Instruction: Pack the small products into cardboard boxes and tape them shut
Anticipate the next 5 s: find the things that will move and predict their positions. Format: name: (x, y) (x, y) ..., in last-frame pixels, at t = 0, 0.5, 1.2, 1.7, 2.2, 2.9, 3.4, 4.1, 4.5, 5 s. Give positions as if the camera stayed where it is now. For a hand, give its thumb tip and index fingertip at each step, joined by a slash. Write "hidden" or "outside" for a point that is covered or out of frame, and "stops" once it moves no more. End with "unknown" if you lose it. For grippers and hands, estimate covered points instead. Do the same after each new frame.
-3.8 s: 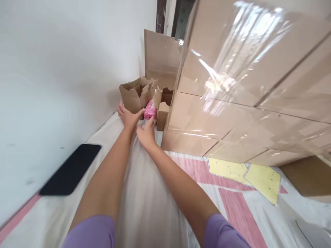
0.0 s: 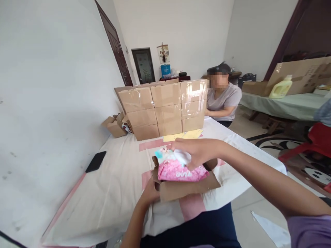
long brown cardboard box: (185, 180) (188, 177) (191, 180) (195, 184) (191, 177) (183, 170) (183, 171) (172, 160) stops
pink wet wipes pack: (179, 167) (180, 169) (178, 174) (178, 175) (185, 171) (185, 171) hidden hidden hidden hidden
left hand: (169, 192)/(162, 169) (168, 192)/(163, 170) (169, 195)/(164, 172) (167, 193)/(161, 171) (170, 182)/(168, 167) (163, 173)/(152, 157) (175, 182)/(173, 170) (170, 170)/(173, 172) (220, 163)/(214, 145) (218, 152)/(210, 139)
right hand: (190, 170)/(176, 156) (191, 172)/(177, 164) (189, 172)/(190, 177) (191, 173)/(189, 179) (226, 163)/(215, 150) (208, 163)/(205, 148) (204, 162)/(195, 163) unknown

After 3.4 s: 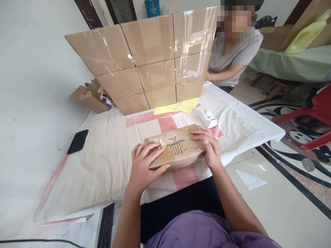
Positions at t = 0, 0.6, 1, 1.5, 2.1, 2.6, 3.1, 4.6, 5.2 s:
long brown cardboard box: (176, 149) (163, 138) stops
left hand: (167, 161)/(164, 149) (160, 150)/(164, 153) (219, 135)/(216, 115) (217, 123)/(210, 108) (213, 121)/(208, 109) (213, 121)/(208, 109) (213, 123)/(210, 110) (213, 122)/(215, 121) (212, 124)/(216, 122)

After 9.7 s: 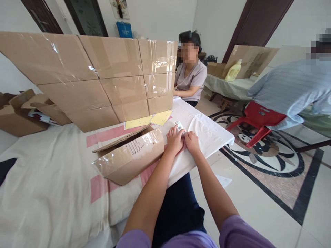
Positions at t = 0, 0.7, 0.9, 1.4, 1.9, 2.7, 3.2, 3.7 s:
strip of clear tape: hidden (183, 135) (182, 136) (185, 143) (153, 161) (112, 152) stops
left hand: (181, 138)/(185, 131) (179, 139)/(179, 127) (180, 139)/(178, 127) (185, 143)/(184, 143) (135, 167)/(137, 169) (104, 156)/(102, 158) (106, 153)/(101, 144) (99, 163)/(106, 145)
right hand: (186, 134)/(184, 139) (182, 134)/(184, 135) (181, 136)/(182, 134) (184, 144)/(182, 149) (172, 153)/(166, 140) (120, 151)/(124, 134) (121, 151)/(124, 136) (150, 157)/(152, 132)

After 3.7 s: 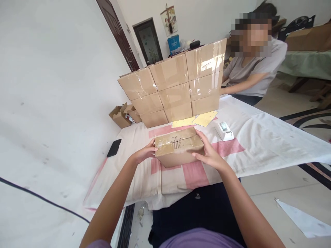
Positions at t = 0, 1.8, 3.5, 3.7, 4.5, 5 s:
small brown cardboard box: (120, 116) (120, 116) (153, 135) (165, 140) (162, 145) (164, 139)
white and yellow flat packet: hidden (121, 115) hidden (157, 130) (160, 136) (165, 134)
left hand: (158, 150)/(162, 139) (129, 141)/(124, 137) (140, 154)/(142, 153) (152, 160)/(155, 158) (154, 136)/(156, 128) (159, 140)/(159, 143)

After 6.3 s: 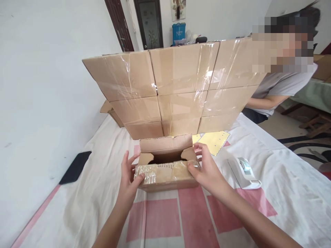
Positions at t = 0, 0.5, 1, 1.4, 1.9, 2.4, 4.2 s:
small brown cardboard box: (167, 167) (170, 165) (164, 169) (164, 169) (164, 169) (164, 169) (232, 119)
strip of clear tape: hidden hidden hidden hidden (263, 191) (251, 208) hidden
left hand: (141, 170)/(131, 151) (158, 178)/(160, 158) (250, 208)/(257, 179) (251, 193)/(250, 160) (250, 191)/(249, 158) (259, 216)/(253, 207) (118, 165)/(116, 160)
right hand: (190, 161)/(192, 144) (226, 160)/(222, 152) (257, 173)/(255, 179) (255, 174)/(262, 182) (262, 200)/(268, 212) (258, 215)/(259, 226) (230, 123)/(264, 99)

